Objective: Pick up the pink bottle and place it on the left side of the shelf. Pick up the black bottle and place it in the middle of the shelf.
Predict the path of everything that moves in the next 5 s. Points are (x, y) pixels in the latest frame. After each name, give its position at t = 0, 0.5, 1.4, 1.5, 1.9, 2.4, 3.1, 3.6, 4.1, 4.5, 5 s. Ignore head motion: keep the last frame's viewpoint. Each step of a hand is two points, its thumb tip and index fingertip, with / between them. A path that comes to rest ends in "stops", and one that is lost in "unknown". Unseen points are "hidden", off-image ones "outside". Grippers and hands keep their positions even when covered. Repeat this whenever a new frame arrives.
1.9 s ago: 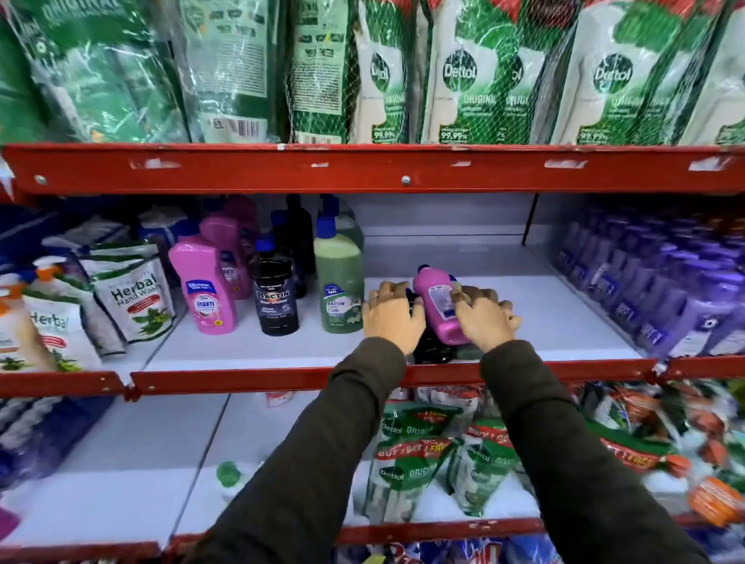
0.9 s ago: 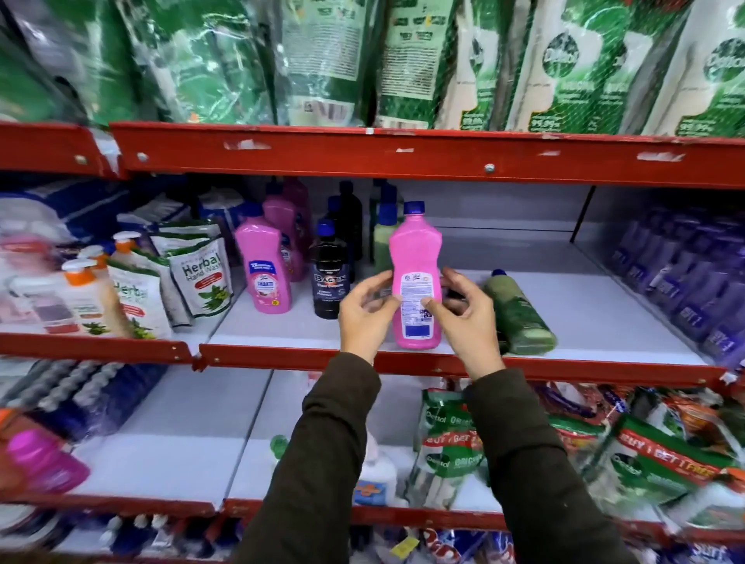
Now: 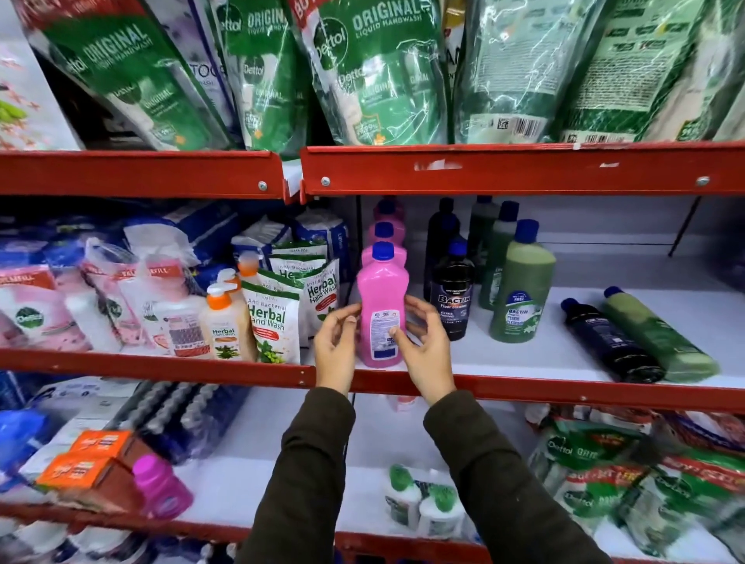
black bottle with blue cap: (610, 343) (610, 343) (610, 343) (610, 343) (594, 337) (596, 339) (535, 316) (462, 319) (464, 320) (459, 318) (457, 319)
left hand: (354, 320)/(363, 306) (372, 324)/(364, 295) (354, 320)/(355, 306) (385, 321)/(387, 308) (567, 326)/(561, 315) (598, 326)/(578, 327) (533, 326)/(517, 294) (448, 319)/(445, 299) (462, 325)/(450, 295) (429, 315)/(441, 297) (442, 318)/(443, 300)
right hand: (393, 332)/(404, 302) (390, 336)/(395, 313) (455, 325)/(455, 304) (491, 326)/(489, 306) (629, 338)/(622, 326) (633, 340)/(623, 327) (562, 324)/(570, 298) (482, 327)/(494, 301) (469, 347)/(482, 317) (482, 334)/(484, 312) (492, 331)/(491, 306)

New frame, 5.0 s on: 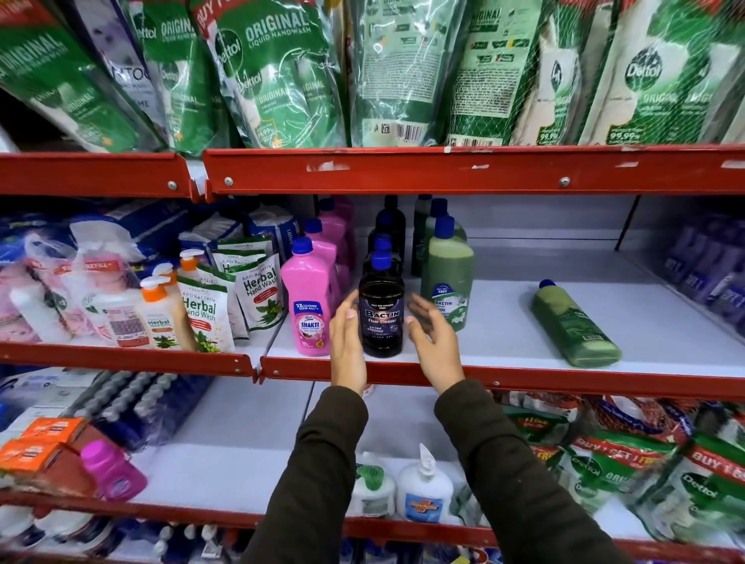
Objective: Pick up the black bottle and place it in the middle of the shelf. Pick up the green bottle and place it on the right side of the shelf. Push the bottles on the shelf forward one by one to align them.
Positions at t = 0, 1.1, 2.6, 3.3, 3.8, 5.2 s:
green bottle with blue cap: (573, 326) (574, 309) (457, 299) (460, 300) (466, 310) (448, 309)
left hand: (355, 308)/(361, 291) (561, 331)/(552, 316) (458, 324)/(435, 296) (427, 308)/(437, 289) (431, 320)/(441, 300) (334, 308)/(354, 294)
right hand: (409, 320)/(412, 297) (584, 330)/(585, 317) (462, 341)/(472, 320) (508, 304)/(484, 292) (519, 320)/(491, 303) (413, 316)/(412, 299)

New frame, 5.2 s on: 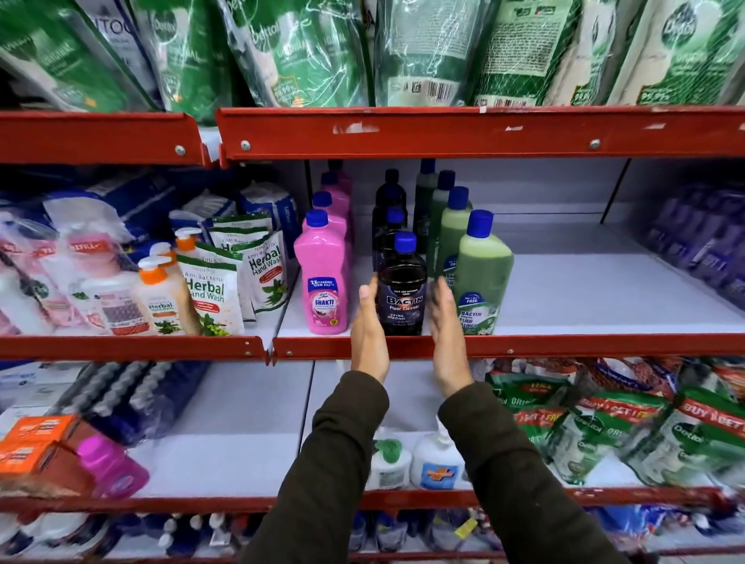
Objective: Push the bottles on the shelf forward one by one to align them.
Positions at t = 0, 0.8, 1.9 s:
left hand: (367, 285)/(378, 273) (286, 289)/(312, 277) (383, 309)/(382, 288)
right hand: (447, 291)/(438, 275) (359, 290)/(341, 281) (430, 307)/(428, 291)

